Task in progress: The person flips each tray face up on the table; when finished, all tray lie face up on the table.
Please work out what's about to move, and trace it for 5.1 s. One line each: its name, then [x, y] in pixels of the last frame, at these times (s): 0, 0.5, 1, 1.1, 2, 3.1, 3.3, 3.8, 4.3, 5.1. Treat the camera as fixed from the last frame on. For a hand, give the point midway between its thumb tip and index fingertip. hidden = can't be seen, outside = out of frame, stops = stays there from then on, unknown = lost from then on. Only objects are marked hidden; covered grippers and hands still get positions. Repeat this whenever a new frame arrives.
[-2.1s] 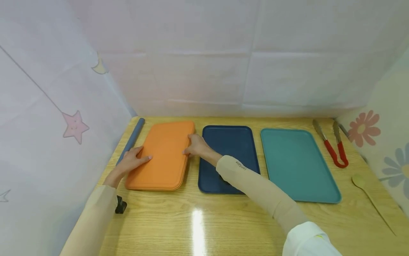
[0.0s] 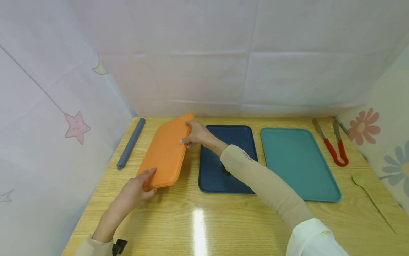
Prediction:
orange tray: [166, 152] [166, 150] [169, 147] [170, 147] [171, 145] [167, 151] [167, 151] [165, 151] [158, 151] [155, 155]
left hand: [150, 180] [154, 178] [156, 175] [157, 174] [160, 169] [145, 163] [144, 161] [138, 161] [123, 160] [112, 163]
right hand: [177, 132] [175, 128] [173, 123] [172, 122] [169, 117] [157, 118] [157, 118] [168, 111] [182, 146] [182, 154]

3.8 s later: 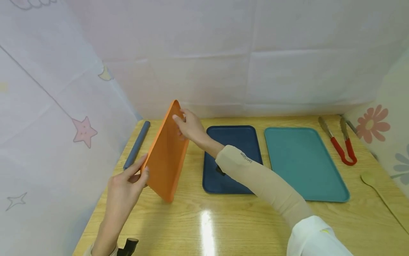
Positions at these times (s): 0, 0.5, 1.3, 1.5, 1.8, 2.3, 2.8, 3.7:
orange tray: [168, 153] [162, 153] [159, 157] [160, 157] [162, 159] [164, 163] [166, 162] [168, 159]
left hand: [142, 163] [128, 162] [117, 165] [120, 163] [124, 155] [129, 153] [135, 154] unknown
right hand: [171, 114] [186, 147] [186, 156] [187, 156] [190, 157] [192, 157] [193, 154] [190, 148]

